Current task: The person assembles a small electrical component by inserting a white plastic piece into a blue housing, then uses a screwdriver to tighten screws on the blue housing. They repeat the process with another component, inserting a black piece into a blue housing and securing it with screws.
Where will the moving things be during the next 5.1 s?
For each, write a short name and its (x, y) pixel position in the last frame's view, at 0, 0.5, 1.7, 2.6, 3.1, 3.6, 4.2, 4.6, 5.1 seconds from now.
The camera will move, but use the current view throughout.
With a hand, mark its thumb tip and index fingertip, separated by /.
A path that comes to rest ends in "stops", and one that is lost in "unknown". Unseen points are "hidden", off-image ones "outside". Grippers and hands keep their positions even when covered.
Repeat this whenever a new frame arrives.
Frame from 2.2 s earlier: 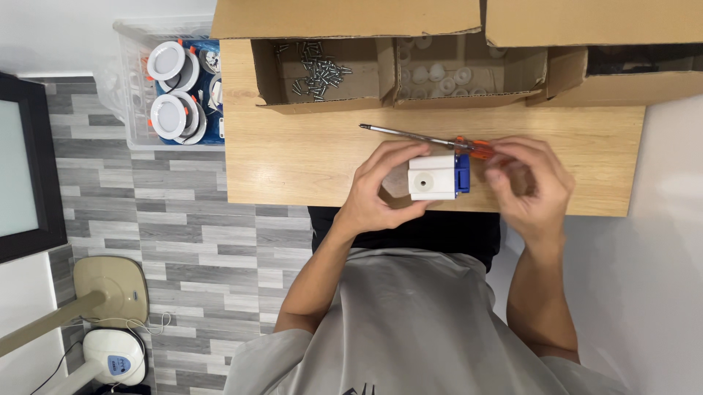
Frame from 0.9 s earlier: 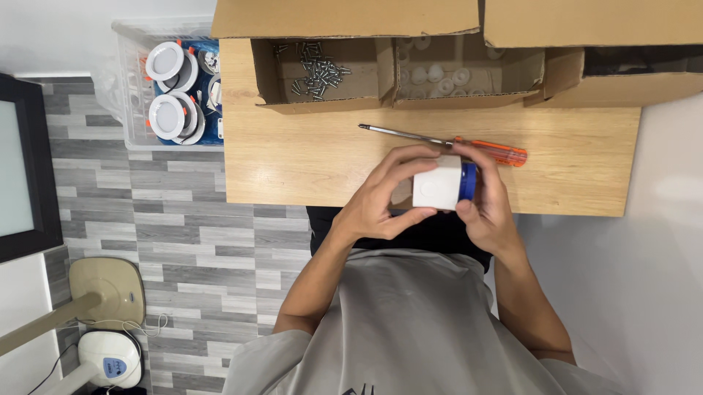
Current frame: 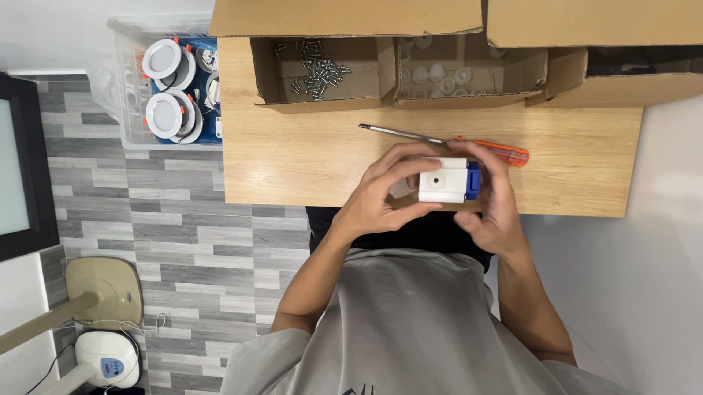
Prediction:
white and blue assembled socket: (449, 180) (452, 181) (447, 186) (449, 187) (442, 192) (443, 187) (415, 200) (337, 194) (84, 143)
left hand: (439, 205)/(441, 159) (438, 222)/(424, 139) (433, 218)/(431, 147) (435, 207)/(439, 163) (436, 220)/(435, 149) (429, 213)/(437, 188) (411, 230)/(406, 154) (344, 215)/(323, 151) (121, 155)/(47, 149)
right hand: (455, 214)/(471, 144) (454, 208)/(473, 157) (439, 214)/(451, 176) (450, 203)/(457, 160) (434, 220)/(451, 199) (462, 225)/(461, 155) (419, 224)/(423, 204) (409, 229)/(405, 194) (383, 209)/(373, 167)

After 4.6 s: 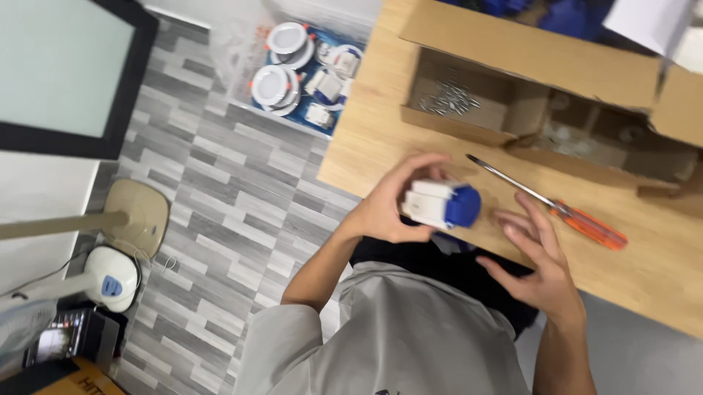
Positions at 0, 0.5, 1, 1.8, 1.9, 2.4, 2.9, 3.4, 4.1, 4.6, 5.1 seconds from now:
white and blue assembled socket: (442, 204) (240, 76) (276, 64) hidden hidden hidden hidden hidden hidden hidden hidden
blue socket with black terminal core: hidden hidden hidden hidden hidden hidden hidden outside (522, 211) (507, 208) (509, 210)
left hand: (437, 225)/(446, 162) (262, 97)/(209, 69) (288, 76)/(266, 55) (321, 104)/(314, 93) (313, 88)/(306, 75) outside outside outside (502, 231)/(513, 233) (498, 226)/(502, 231) (492, 226)/(504, 234)
right hand: (481, 261)/(506, 227) (461, 234)/(478, 192) (463, 231)/(481, 188) (458, 226)/(470, 191) (453, 228)/(463, 195) (452, 227)/(455, 207) (463, 235)/(466, 217) (494, 240)/(494, 228) outside (691, 165)/outside (690, 156)/outside

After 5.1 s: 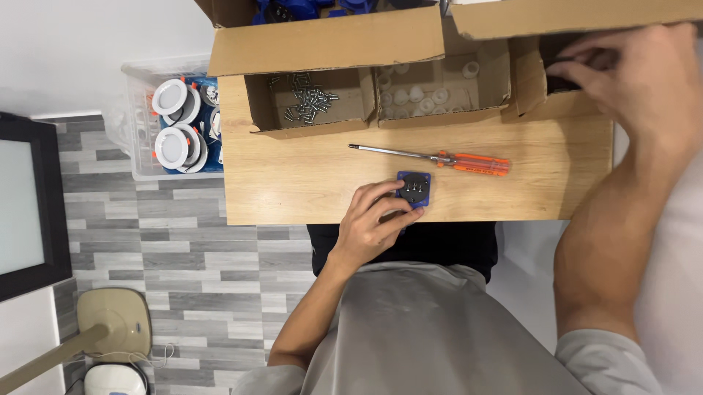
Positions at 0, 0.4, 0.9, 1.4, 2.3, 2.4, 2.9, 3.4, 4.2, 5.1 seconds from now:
black square gasket: hidden (564, 126) (418, 198) (418, 192) (414, 189) (414, 189) (412, 189) (413, 189) (413, 191) (410, 196)
left hand: (410, 208)/(420, 212) (412, 221)/(407, 211) (402, 200)/(409, 198) (408, 198)/(411, 208) (403, 197)/(408, 200) (402, 197)/(408, 200) (401, 196)/(406, 200) (401, 196)/(407, 196) (398, 202)/(402, 203) (412, 224)/(395, 201)
right hand: (552, 70)/(563, 62) (581, 123)/(597, 122) (430, 189)/(437, 169) (441, 186)/(443, 180) (430, 194)/(429, 196) (430, 194)/(429, 195) (429, 195)/(429, 196) (427, 194)/(426, 195) (429, 201)/(427, 205) (431, 210)/(428, 207)

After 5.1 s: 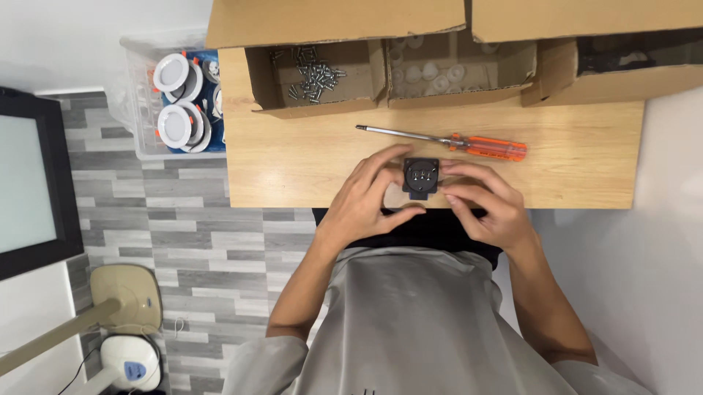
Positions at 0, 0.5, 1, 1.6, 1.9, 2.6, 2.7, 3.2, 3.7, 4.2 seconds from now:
blue socket with black terminal core: (421, 178) (421, 178) (424, 181) (405, 181) (374, 174) (368, 173) (373, 174) (366, 158) (395, 177) (415, 172)
black square gasket: (421, 178) (421, 178) (424, 181) (407, 181) (374, 174) (369, 173) (373, 174) (365, 158) hidden hidden
white plastic socket housing: hidden hidden hidden outside (476, 110) (414, 171) (414, 172) (413, 170) (420, 171) (424, 170)
left hand: (422, 207)/(405, 182) (426, 207)/(413, 155) (426, 207)/(415, 156) (413, 203)/(399, 159) (386, 203)/(352, 163) (383, 202)/(344, 155) (383, 204)/(350, 153) (347, 180)/(350, 150) (404, 205)/(385, 161) (417, 194)/(416, 168)
right hand: (442, 193)/(439, 190) outside unknown

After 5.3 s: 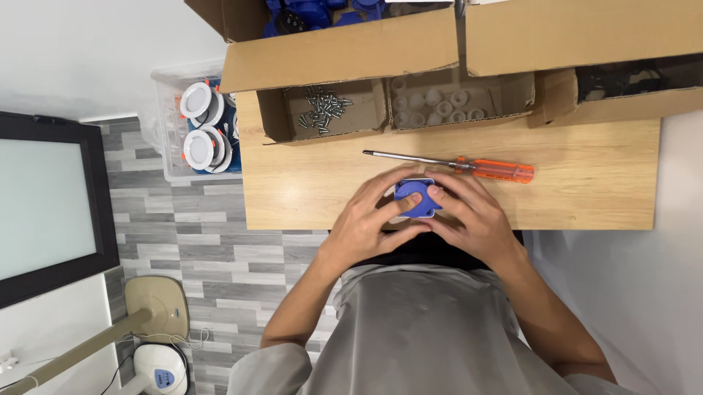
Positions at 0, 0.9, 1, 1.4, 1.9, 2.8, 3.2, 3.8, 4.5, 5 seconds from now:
blue socket with black terminal core: (417, 199) (418, 206) (418, 205) (418, 203) (417, 203) (411, 202) (410, 204) (416, 222) (447, 237) (424, 222)
white plastic socket housing: (416, 197) (416, 206) (416, 205) (416, 203) (416, 203) (411, 202) (410, 203) (419, 209) (441, 210) (424, 219)
small white grommet: hidden hidden hidden hidden (426, 87) (459, 194) (444, 199) (442, 202) hidden hidden
left hand: (428, 223)/(426, 197) (427, 227)/(416, 203) (427, 227)/(417, 201) (427, 224)/(418, 199) (427, 224)/(419, 199) (419, 218)/(414, 198) (418, 220)/(412, 202) (424, 229)/(423, 224) (435, 243)/(455, 253) (418, 228)/(423, 224)
right hand: (418, 212)/(425, 185) (415, 130)/(415, 110) (411, 110)/(421, 121) (428, 98)/(404, 88) (429, 97)/(431, 79) (463, 202)/(460, 190) (447, 206)/(442, 196) (444, 211)/(448, 203) (479, 186)/(470, 216) (472, 188)/(490, 172)

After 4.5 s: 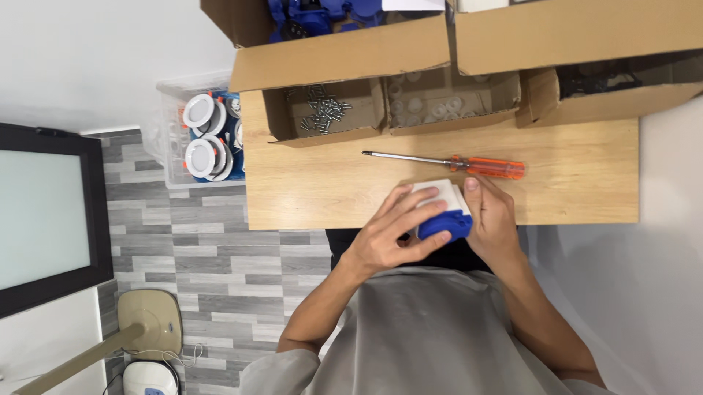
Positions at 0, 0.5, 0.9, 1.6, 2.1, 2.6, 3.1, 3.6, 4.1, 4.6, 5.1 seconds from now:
orange-handled screwdriver: (444, 162) (444, 162) (451, 163) (406, 109) (370, 107) (400, 113) (455, 113) (504, 176) (507, 189) (529, 187) (552, 185)
blue socket with black terminal core: (445, 226) (422, 211) (421, 204) (421, 198) (421, 197) (421, 197) (421, 198) (421, 198) (421, 198) (421, 198) (427, 199)
white plastic socket housing: (438, 201) (422, 209) (420, 202) (420, 198) (420, 197) (420, 198) (420, 199) (420, 199) (420, 199) (420, 199) (426, 201)
small metal screw: hidden hidden hidden hidden hidden hidden (344, 96) (361, 173) (368, 193) (393, 204) (437, 206)
left hand: (434, 229)/(453, 238) (417, 219)/(422, 212) (419, 216)/(419, 203) (427, 217)/(420, 195) (428, 216)/(420, 193) (429, 216)/(421, 193) (426, 224)/(414, 186) (371, 191)/(365, 159) (376, 197)/(367, 191) (384, 200)/(385, 214) (451, 225)/(427, 187)
right hand: (474, 179)/(466, 210) (467, 183)/(483, 166) (484, 175)/(492, 161) (443, 123)/(451, 116) (390, 117)/(389, 110) (438, 122)/(447, 116) (510, 127)/(538, 118) (592, 183)/(613, 170) (593, 193)/(610, 181) (600, 186)/(642, 153) (619, 175)/(588, 141)

